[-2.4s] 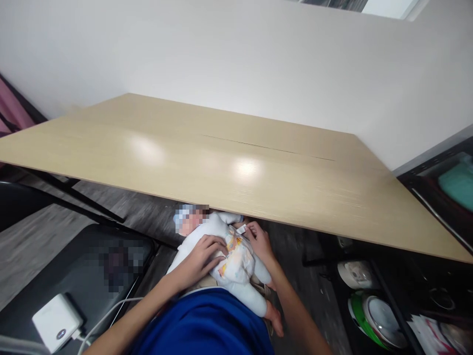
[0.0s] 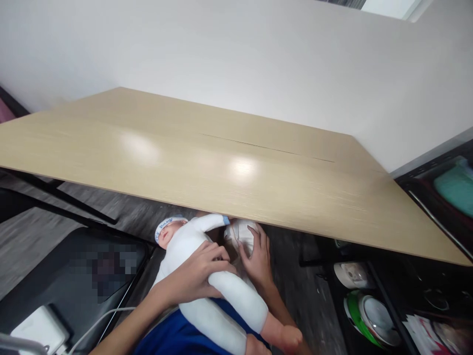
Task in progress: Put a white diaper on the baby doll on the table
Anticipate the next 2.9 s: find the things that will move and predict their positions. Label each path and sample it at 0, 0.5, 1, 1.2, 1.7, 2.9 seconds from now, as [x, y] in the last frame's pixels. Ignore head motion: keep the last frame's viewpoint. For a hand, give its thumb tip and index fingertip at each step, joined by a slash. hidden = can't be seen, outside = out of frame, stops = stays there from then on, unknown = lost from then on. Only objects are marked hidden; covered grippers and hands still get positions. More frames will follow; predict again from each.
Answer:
baby doll in white outfit: [196, 268] [192, 281] [205, 292] [243, 291] [247, 231] [252, 160]
white diaper with orange print: [242, 240] [250, 260] hidden hidden hidden hidden
left hand: [228, 288]/[238, 273] [219, 314]/[241, 287] outside [181, 260]/[166, 227] [217, 200]/[217, 180] [223, 144]/[220, 139]
right hand: [241, 240]/[247, 227] [201, 236]/[199, 230] [223, 266]/[207, 240] [280, 241]/[266, 217] [288, 199]/[287, 196] [272, 152]/[277, 152]

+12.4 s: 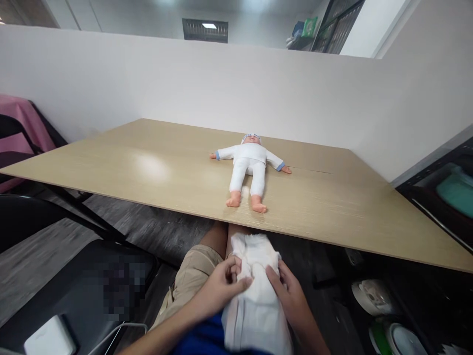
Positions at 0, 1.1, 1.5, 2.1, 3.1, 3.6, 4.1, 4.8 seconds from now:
baby doll in white outfit: [250, 163] [250, 163] [250, 163] [250, 161] [251, 146] [248, 147] [250, 155] [248, 156]
white diaper with orange print: [253, 294] [242, 253] [237, 240] [240, 220] [248, 195] hidden hidden [247, 184]
left hand: [255, 277]/[241, 275] [237, 254]/[223, 241] [226, 239]/[228, 232] [247, 191]/[261, 193] [262, 146]/[261, 140] [257, 157]/[264, 150] [242, 175]/[249, 167] [235, 194]/[238, 183]
right hand: [266, 265]/[262, 262] [247, 233]/[253, 216] [232, 225]/[233, 203] [234, 226]/[233, 203] [240, 172]/[238, 167] unknown

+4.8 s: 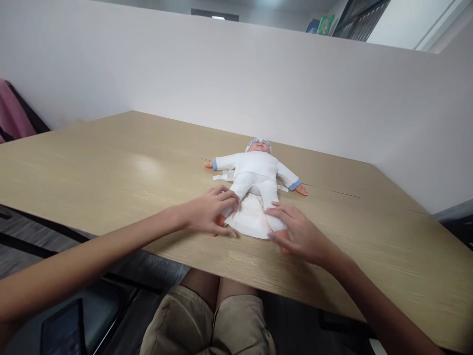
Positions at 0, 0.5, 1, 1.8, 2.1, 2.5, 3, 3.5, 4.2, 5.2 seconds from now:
white diaper with orange print: [251, 215] [258, 187] [258, 183] [254, 195] [255, 196] [256, 194] [254, 194] [252, 189] stops
left hand: [232, 230]/[238, 213] [246, 171]/[242, 176] [250, 162]/[247, 166] [282, 179]/[276, 176] [281, 194]/[275, 178] [278, 195]/[274, 177] [274, 192]/[276, 169] [221, 185]/[213, 184] [244, 165]/[235, 175] [249, 186]/[246, 188]
right hand: [270, 232]/[264, 215] [280, 184]/[276, 189] [271, 165]/[266, 171] [285, 199]/[291, 203] [287, 198]/[294, 208] [278, 173]/[282, 184] [275, 191]/[269, 177] [254, 176]/[251, 174] [242, 177]/[243, 161] [258, 186]/[253, 184]

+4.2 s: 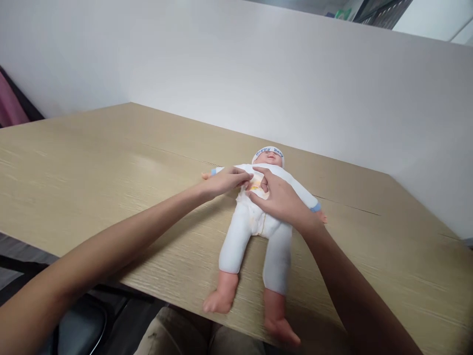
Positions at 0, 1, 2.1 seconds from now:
left hand: [253, 176]/[242, 187] [261, 208]/[257, 210] [258, 228]/[249, 225]
right hand: [250, 190]/[252, 171] [273, 208]/[267, 205] [266, 234]/[266, 232]

